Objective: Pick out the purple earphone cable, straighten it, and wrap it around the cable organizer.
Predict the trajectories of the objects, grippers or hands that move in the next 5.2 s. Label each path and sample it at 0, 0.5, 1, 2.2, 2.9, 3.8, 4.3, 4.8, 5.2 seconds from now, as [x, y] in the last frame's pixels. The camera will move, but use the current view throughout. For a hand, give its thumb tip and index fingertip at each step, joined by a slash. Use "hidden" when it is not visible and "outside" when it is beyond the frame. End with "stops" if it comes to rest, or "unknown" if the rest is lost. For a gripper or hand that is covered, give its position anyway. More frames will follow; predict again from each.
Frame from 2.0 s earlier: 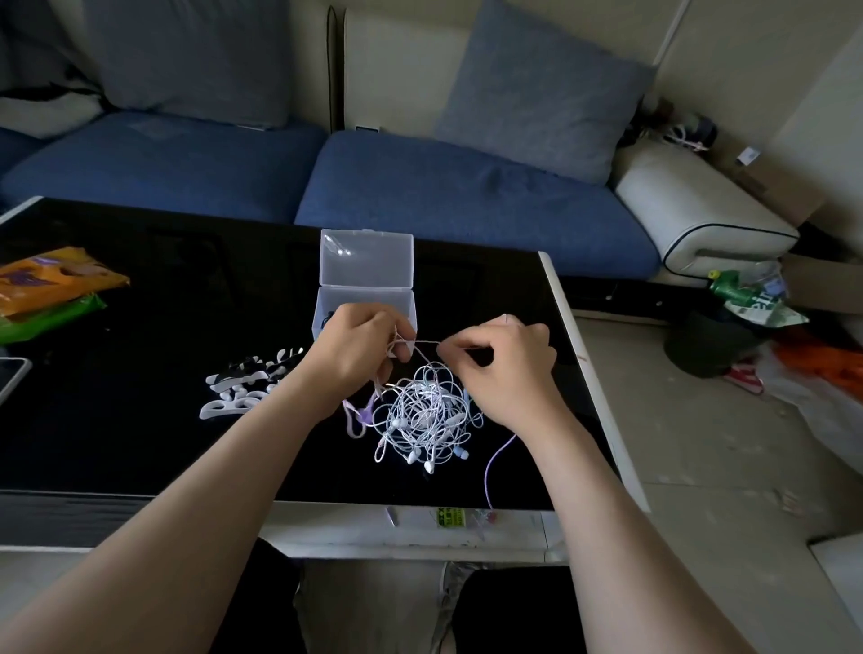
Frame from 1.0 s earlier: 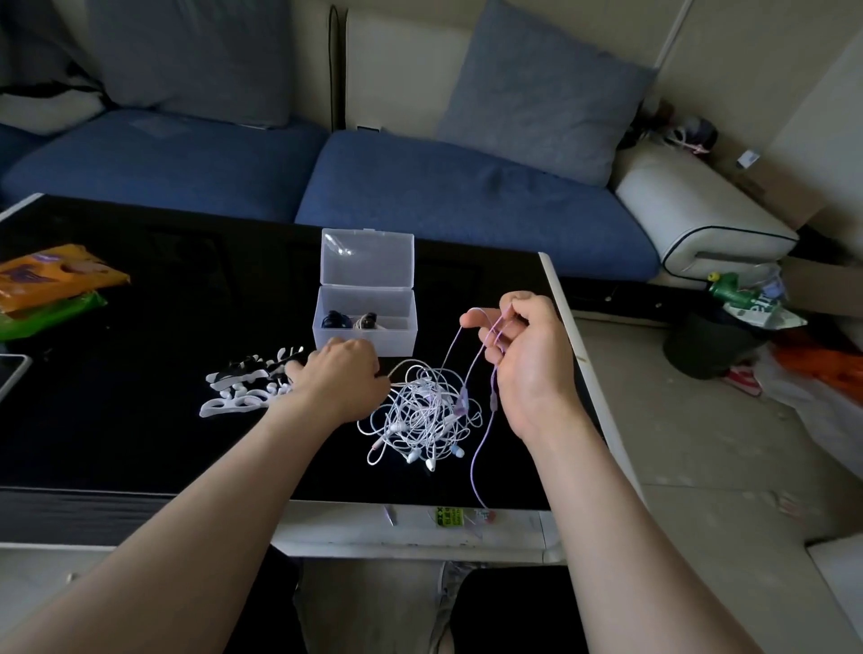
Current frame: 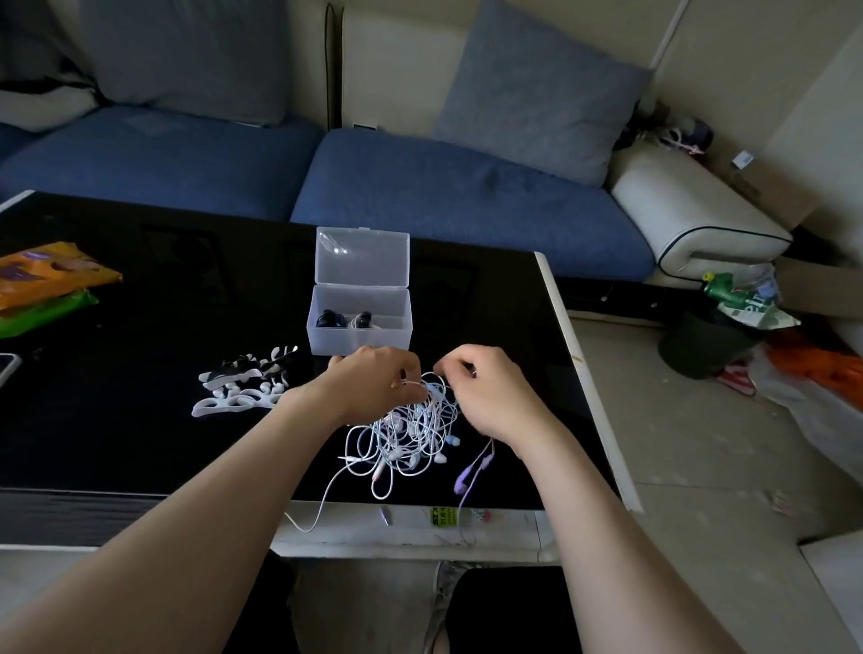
purple earphones: [472, 452] [463, 435] [441, 409] [448, 411] [469, 386] [465, 405] [457, 401] [467, 402] [457, 387]
light blue earphones: [442, 411] [442, 411] [442, 411] [442, 411] [427, 401] [424, 456] stops
tangled white earphones: [405, 429] [401, 428] [399, 427] [415, 435] [378, 397] [387, 409] [358, 436] stops
left hand: [431, 389]/[414, 390] [432, 389]/[410, 389] [391, 370]/[395, 360] [427, 386]/[418, 390] [377, 357]/[395, 336] [398, 376]/[412, 393] [438, 356]/[442, 388] [450, 380]/[441, 397] [457, 388]/[460, 402]
right hand: [447, 359]/[434, 374] [441, 377]/[428, 390] [447, 390]/[418, 391] [453, 370]/[434, 386] [474, 348]/[443, 329] [555, 384]/[529, 365] [502, 354]/[494, 402] [472, 355]/[449, 363] [490, 334]/[490, 369]

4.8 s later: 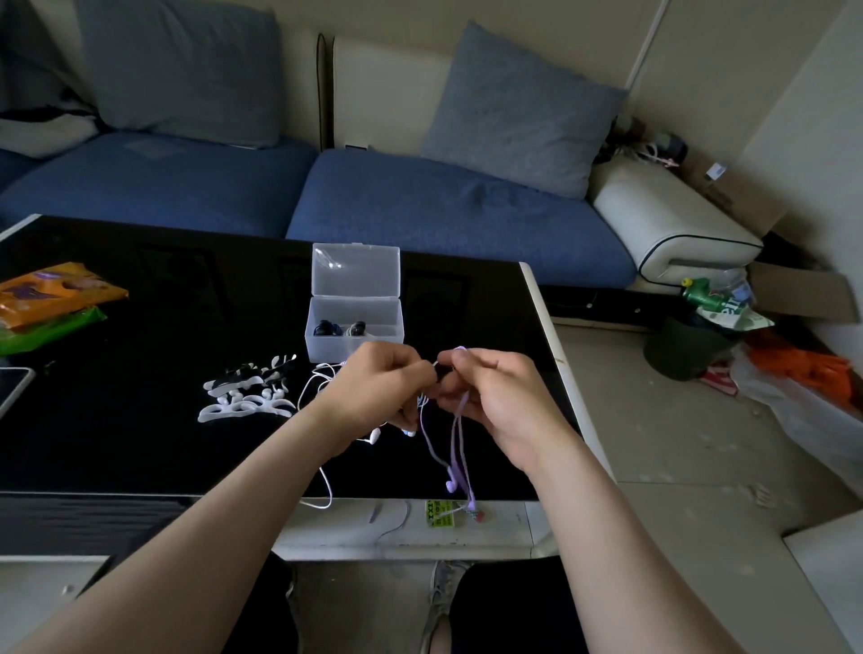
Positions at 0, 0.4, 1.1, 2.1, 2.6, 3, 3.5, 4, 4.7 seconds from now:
purple earphones: [453, 398] [443, 383] [427, 390] [401, 362] [419, 385] [417, 365] [405, 383] [410, 369] [416, 379]
left hand: [437, 377]/[429, 393] [443, 385]/[447, 398] [424, 364]/[414, 396] [405, 354]/[415, 338] [390, 396]/[422, 400] [417, 353]/[437, 352] [381, 387]/[414, 387] [422, 355]/[442, 360] [400, 380]/[425, 394]
right hand: [457, 355]/[436, 363] [471, 336]/[472, 366] [436, 367]/[423, 376] [420, 400]/[418, 413] [437, 360]/[431, 376] [442, 358]/[433, 369] [417, 382]/[411, 395] [452, 346]/[435, 355] [435, 358]/[428, 376]

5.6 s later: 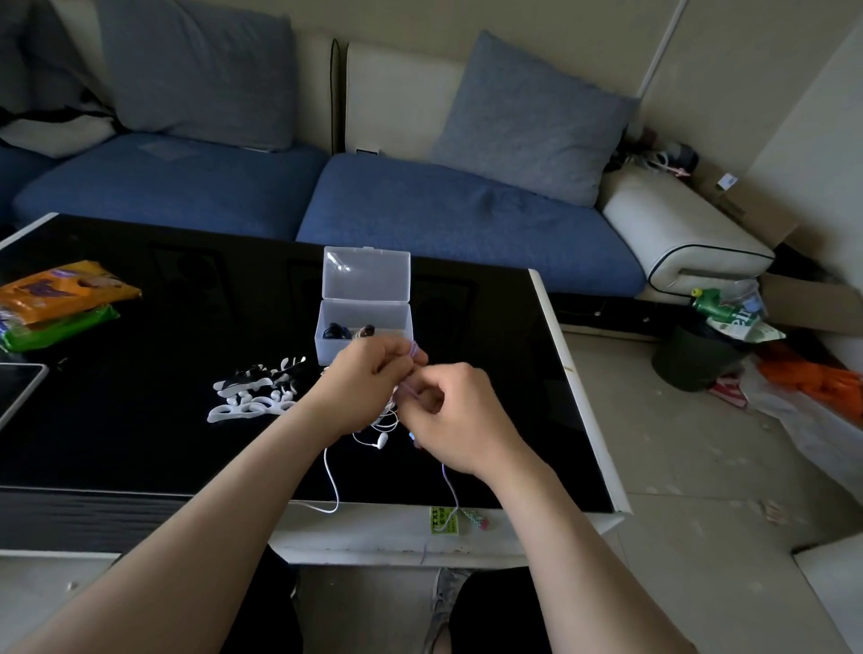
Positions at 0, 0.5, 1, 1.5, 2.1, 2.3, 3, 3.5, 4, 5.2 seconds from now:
purple earphones: [410, 369] [424, 377] [404, 348] [423, 378] [403, 346] [413, 377] [399, 337] [406, 314] [380, 303] [377, 327]
left hand: [405, 360]/[422, 365] [429, 359]/[450, 380] [401, 330]/[419, 336] [426, 359]/[444, 386] [399, 329]/[420, 337] [407, 368]/[415, 398] [390, 313]/[414, 321] [399, 308]/[412, 331] [375, 275]/[401, 290] [374, 311]/[397, 324]
right hand: [405, 394]/[410, 416] [476, 343]/[471, 343] [417, 393]/[410, 414] [460, 341]/[457, 371] [397, 398]/[400, 421] [427, 360]/[420, 380] [407, 358]/[412, 390] [419, 290]/[416, 315] [403, 306]/[395, 325] [376, 302]/[383, 313]

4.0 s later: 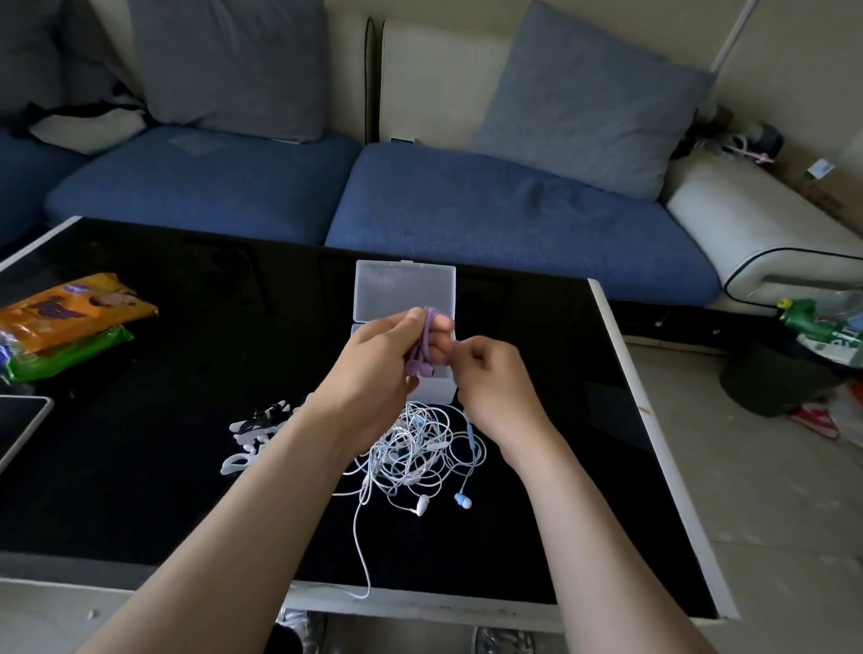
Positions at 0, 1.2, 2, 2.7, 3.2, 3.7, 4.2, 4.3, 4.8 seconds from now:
purple earphones: [423, 345] [419, 378] [393, 343] [324, 341] [309, 344] [315, 340] [342, 300] [365, 305] [423, 304]
black cable organizer: [306, 417] [306, 417] [306, 417] [306, 417] [316, 405] [316, 401] [412, 326] [426, 317] [465, 309]
left hand: [418, 313]/[452, 334] [416, 358]/[446, 377] [386, 328]/[409, 345] [306, 325]/[325, 336] [285, 328]/[303, 347] [291, 325]/[308, 343] [329, 285]/[347, 293] [352, 289]/[371, 298] [409, 288]/[426, 304]
right hand: [450, 347]/[441, 371] [418, 344]/[426, 357] [396, 360]/[394, 336] [326, 388]/[327, 415] [324, 422]/[315, 387] [320, 395]/[320, 382] [416, 310]/[399, 310] [434, 302]/[436, 285] [451, 324]/[458, 290]

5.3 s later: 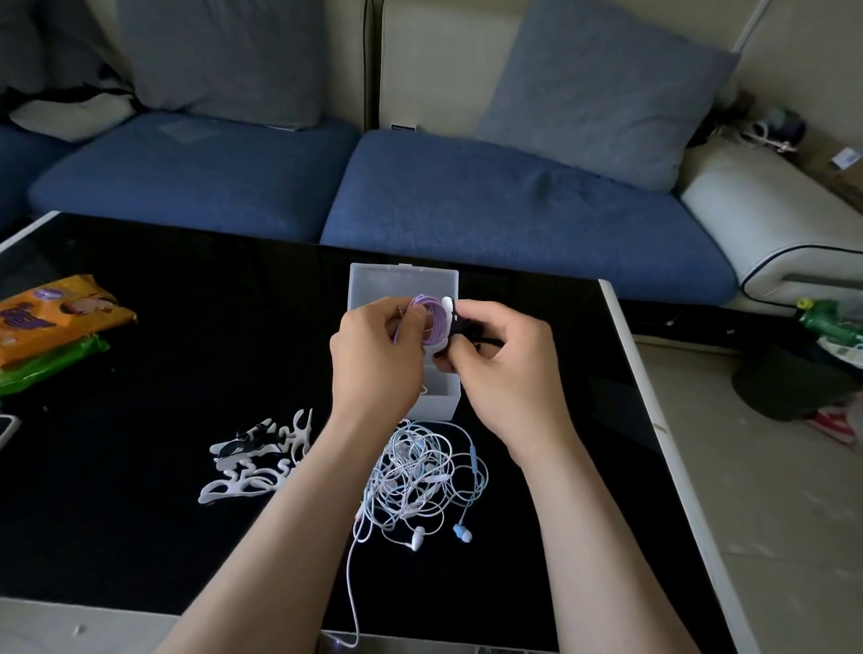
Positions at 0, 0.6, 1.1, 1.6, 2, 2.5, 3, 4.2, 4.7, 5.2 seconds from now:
purple earphones: [430, 322] [440, 326] [436, 329] [448, 320] [438, 312] [420, 314] [423, 325] [448, 311] [450, 321] [447, 331]
black cable organizer: [462, 328] [471, 338] [465, 344] [476, 326] [477, 310] [445, 320] [433, 340] [461, 314] [470, 334] [477, 341]
left hand: [415, 302]/[432, 313] [423, 313]/[444, 325] [433, 312]/[449, 320] [454, 315]/[458, 293] [449, 311]/[449, 315] [425, 307]/[424, 316] [428, 314]/[414, 335] [445, 300]/[443, 315] [456, 316]/[447, 326] [465, 330]/[453, 326]
right hand: [457, 345]/[442, 306] [439, 341]/[456, 311] [450, 346]/[437, 315] [455, 327]/[475, 300] [463, 320]/[490, 295] [433, 340]/[451, 315] [419, 357]/[443, 346] [474, 327]/[474, 305] [448, 343]/[477, 293] [465, 344]/[458, 332]

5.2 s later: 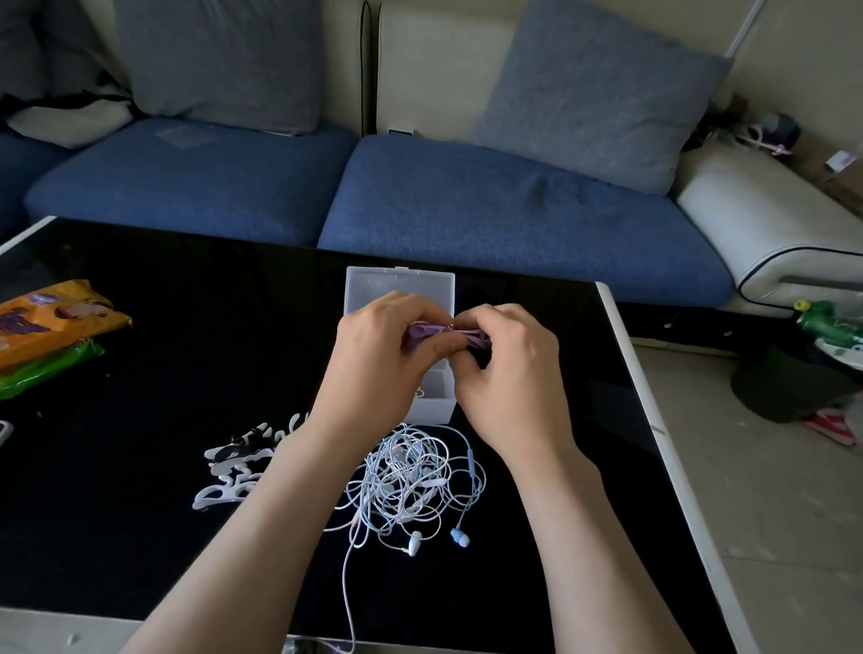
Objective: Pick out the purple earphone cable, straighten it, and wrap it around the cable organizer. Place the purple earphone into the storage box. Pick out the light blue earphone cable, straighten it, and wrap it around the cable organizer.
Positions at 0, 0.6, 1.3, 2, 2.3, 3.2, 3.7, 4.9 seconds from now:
purple earphones: [442, 333] [451, 318] [431, 337] [422, 359] [433, 348] [391, 368] [402, 368] [402, 368]
black cable organizer: [472, 342] [459, 326] [460, 333] [424, 351] [428, 339] [400, 368] [418, 367] [418, 367]
light blue earphones: [467, 485] [467, 485] [467, 485] [467, 485] [467, 485] [467, 485] [467, 485] [512, 352]
left hand: [461, 332]/[449, 328] [445, 313]/[432, 319] [452, 352]/[470, 341] [422, 375]/[433, 336] [375, 396]/[389, 368] [344, 411]/[372, 390] [405, 413]/[389, 436] [441, 395]/[438, 413]
right hand: [460, 346]/[453, 333] [439, 334]/[470, 296] [448, 308]/[456, 311] [419, 339]/[420, 332] [417, 341]/[426, 325] [417, 372]/[411, 361] [468, 437]/[471, 422] [521, 312]/[515, 312]

